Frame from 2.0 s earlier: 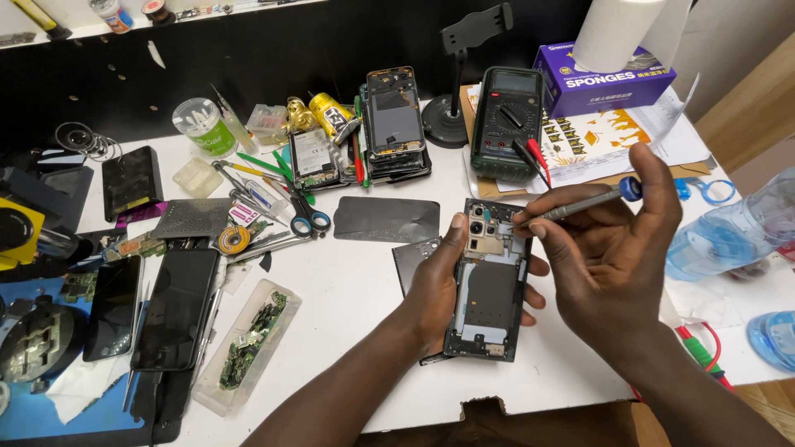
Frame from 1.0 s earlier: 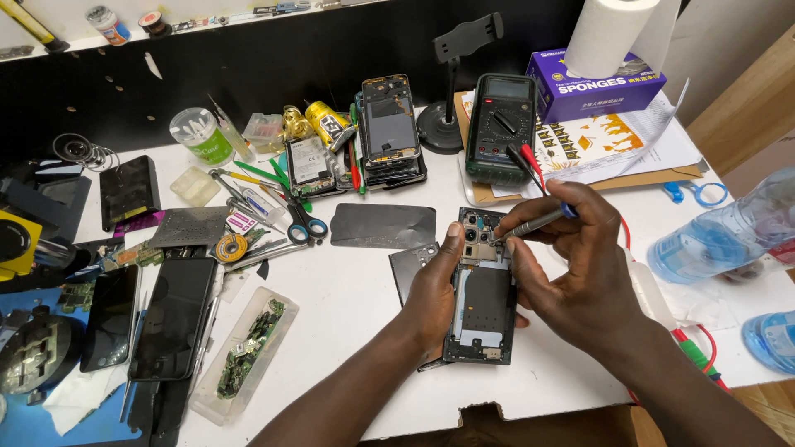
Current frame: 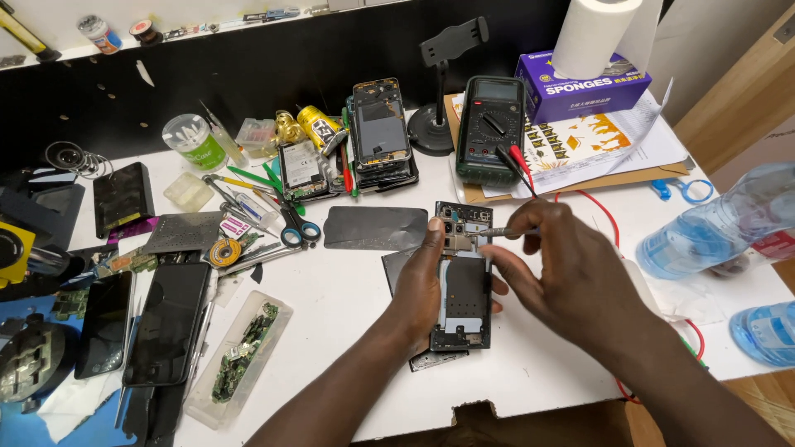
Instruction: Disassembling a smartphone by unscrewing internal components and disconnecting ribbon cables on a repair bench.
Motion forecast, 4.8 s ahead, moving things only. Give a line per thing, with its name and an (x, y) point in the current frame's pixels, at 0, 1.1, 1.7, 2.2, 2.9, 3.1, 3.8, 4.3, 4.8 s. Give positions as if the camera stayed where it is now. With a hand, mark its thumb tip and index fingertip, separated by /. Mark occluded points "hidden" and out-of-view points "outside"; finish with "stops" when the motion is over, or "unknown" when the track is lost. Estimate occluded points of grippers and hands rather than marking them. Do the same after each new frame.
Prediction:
opened black smartphone: (462, 277) (469, 278) (445, 263) (404, 239) (462, 274) stops
precision screwdriver with blue cap: (503, 232) (519, 227) (533, 225) (457, 296) (566, 202) (563, 203) (556, 220) (539, 213) (536, 217)
left hand: (435, 220)/(497, 250) (456, 224)/(505, 241) (416, 206)/(478, 231) (363, 190)/(419, 193) (427, 212)/(504, 224) (428, 213)/(503, 223) (434, 216)/(500, 226) stops
right hand: (492, 253)/(525, 228) (507, 244)/(532, 212) (505, 244)/(536, 199) (450, 305)/(446, 311) (533, 213)/(606, 147) (528, 216)/(596, 153) (523, 218)/(574, 206) (528, 224)/(557, 206) (534, 220)/(547, 202)

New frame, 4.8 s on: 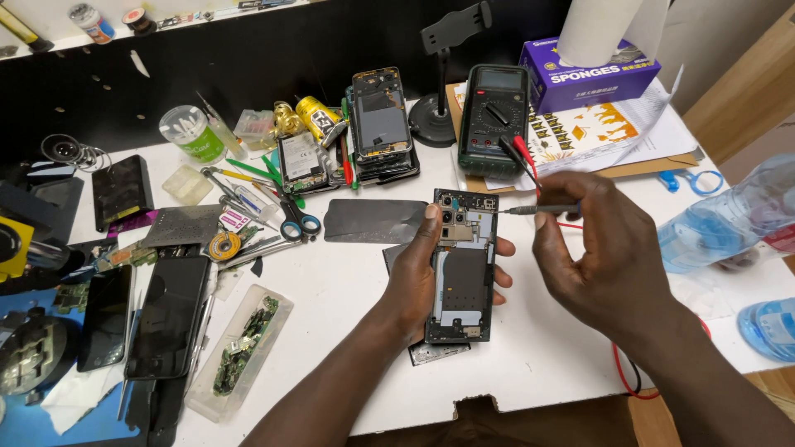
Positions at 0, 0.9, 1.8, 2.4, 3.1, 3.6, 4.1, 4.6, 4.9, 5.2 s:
opened black smartphone: (462, 267) (402, 228) (428, 237) (452, 246) (446, 256) (441, 253) stops
precision screwdriver with blue cap: (542, 210) (466, 287) (475, 267) (507, 237) (518, 236) (493, 267) (516, 270) (535, 253) (507, 261) (520, 259)
charging coil sheet with metal cover plate: (463, 271) (463, 271) (463, 271) (463, 271) (463, 271) (448, 283) (467, 289) (488, 290) (475, 285) (490, 295)
left hand: (434, 207)/(501, 224) (368, 178)/(427, 191) (393, 190)/(462, 210) (433, 220)/(466, 232) (467, 231)/(486, 218) (403, 196)/(483, 222) (391, 189)/(489, 228) (398, 195)/(488, 226) (404, 196)/(491, 227) (396, 191)/(490, 228)
right hand: (540, 213)/(553, 195) (455, 302)/(453, 299) (461, 277)/(461, 270) (490, 245)/(478, 223) (481, 250)/(500, 246) (474, 286)/(476, 268) (488, 296)/(504, 290) (500, 290)/(525, 274) (488, 284)/(507, 267) (495, 287)/(507, 273)

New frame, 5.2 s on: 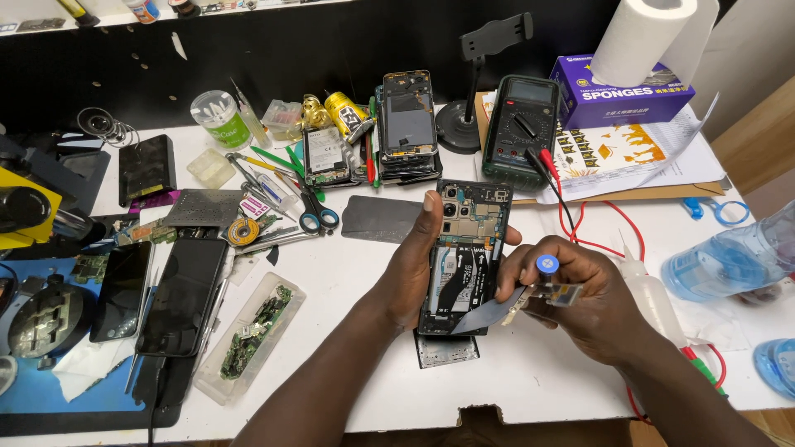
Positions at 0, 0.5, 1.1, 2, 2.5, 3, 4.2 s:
opened black smartphone: (466, 258) (455, 251) (442, 241) (424, 227) (479, 266) (484, 269) (457, 251)
precision screwdriver with blue cap: (547, 272) (512, 340) (500, 368) (453, 357) hidden hidden (546, 299)
charging coil sheet with metal cover plate: (514, 304) (487, 361) (470, 371) (436, 348) (437, 355) stops
left hand: (429, 193)/(518, 238) (411, 182)/(496, 211) (383, 179)/(483, 204) (380, 175)/(450, 170) (439, 206)/(523, 210) (441, 212)/(531, 216) (411, 194)/(499, 214)
right hand: (518, 297)/(532, 285) (508, 341)/(501, 352) (497, 358)/(482, 368) (493, 345)/(462, 350) unknown

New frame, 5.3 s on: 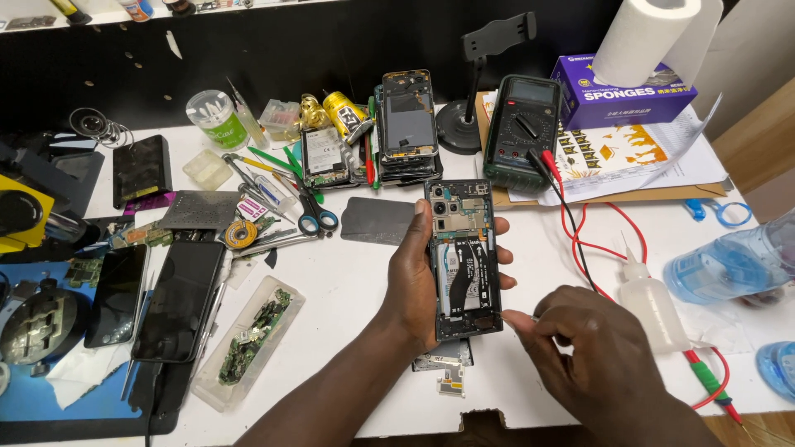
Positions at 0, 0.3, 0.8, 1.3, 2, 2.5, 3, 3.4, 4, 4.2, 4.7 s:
opened black smartphone: (465, 260) (461, 255) (460, 252) (461, 242) (468, 247) (465, 247) (463, 245) (453, 233) (478, 250) (481, 253) (440, 226)
precision screwdriver with blue cap: (547, 327) (522, 310) (531, 312) (531, 299) (545, 298) (558, 293) (560, 295) (514, 293) (490, 308) (484, 312) (462, 335)
left hand: (420, 203)/(503, 223) (418, 199)/(494, 207) (422, 202)/(492, 205) (423, 196)/(493, 203) (423, 200)/(510, 231) (421, 199)/(498, 214) (419, 196)/(506, 238) (406, 189)/(499, 223) (450, 210)/(508, 228) (457, 211)/(511, 242) (393, 186)/(462, 179)
right hand: (512, 325)/(544, 322) (519, 317)/(541, 313) (513, 329)/(532, 325) (526, 309)/(533, 297) (539, 316)/(548, 280) (530, 311)/(561, 262) (517, 304)/(533, 285) (512, 298)/(498, 290) (497, 314)/(503, 303) (493, 316)/(498, 305) (469, 341)/(470, 339)

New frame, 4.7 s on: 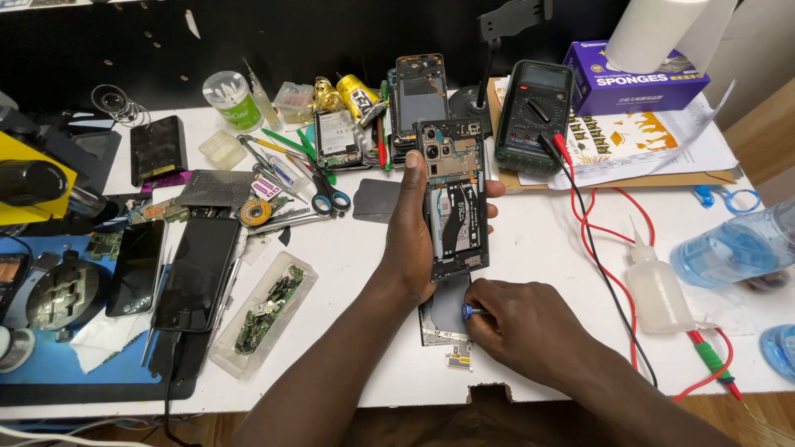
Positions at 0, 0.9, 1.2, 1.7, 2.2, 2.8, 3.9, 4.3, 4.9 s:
opened black smartphone: (453, 200) (460, 204) (461, 205) (461, 208) (456, 205) (464, 208) (478, 214) (478, 218) (479, 221)
precision screwdriver with blue cap: (471, 310) (565, 275) (561, 275) (552, 276) (515, 273) (523, 273) (541, 290) (524, 291) (540, 296)
left hand: (409, 159)/(475, 156) (410, 158)/(500, 180) (412, 160)/(500, 180) (412, 163)/(501, 188) (409, 164)/(492, 187) (418, 164)/(507, 201) (430, 166)/(526, 205) (433, 167)/(524, 212) (434, 169)/(527, 217)
right hand: (477, 316)/(479, 314) (549, 277)/(575, 248) (541, 275)/(568, 251) (531, 274)/(561, 257) (526, 284)/(537, 279) (522, 280)/(531, 264) (550, 301)/(539, 274) (527, 300)/(537, 292) (517, 302)/(524, 288)

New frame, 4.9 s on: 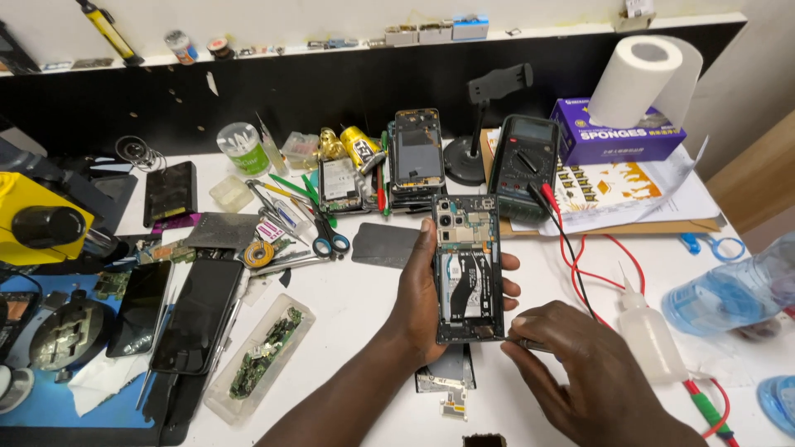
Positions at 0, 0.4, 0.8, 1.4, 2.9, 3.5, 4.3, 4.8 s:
opened black smartphone: (468, 269) (467, 272) (462, 272) (462, 268) (456, 261) (454, 260) (463, 270) (468, 274)
precision screwdriver with blue cap: (527, 344) (537, 337) (538, 320) (555, 320) (467, 364) (463, 367) (527, 330) (528, 327)
left hand: (425, 220)/(513, 266) (424, 224)/(508, 265) (420, 227)/(497, 250) (415, 223)/(502, 260) (411, 219)/(489, 234) (409, 217)/(487, 229) (421, 223)/(498, 247) (427, 227)/(498, 246)
right hand: (504, 350)/(511, 336) (514, 352)/(523, 306) (507, 339)/(511, 319) (514, 335)/(535, 309) (469, 372)/(479, 364) (461, 373)/(471, 380) (506, 341)/(533, 305) (493, 331)/(507, 320)

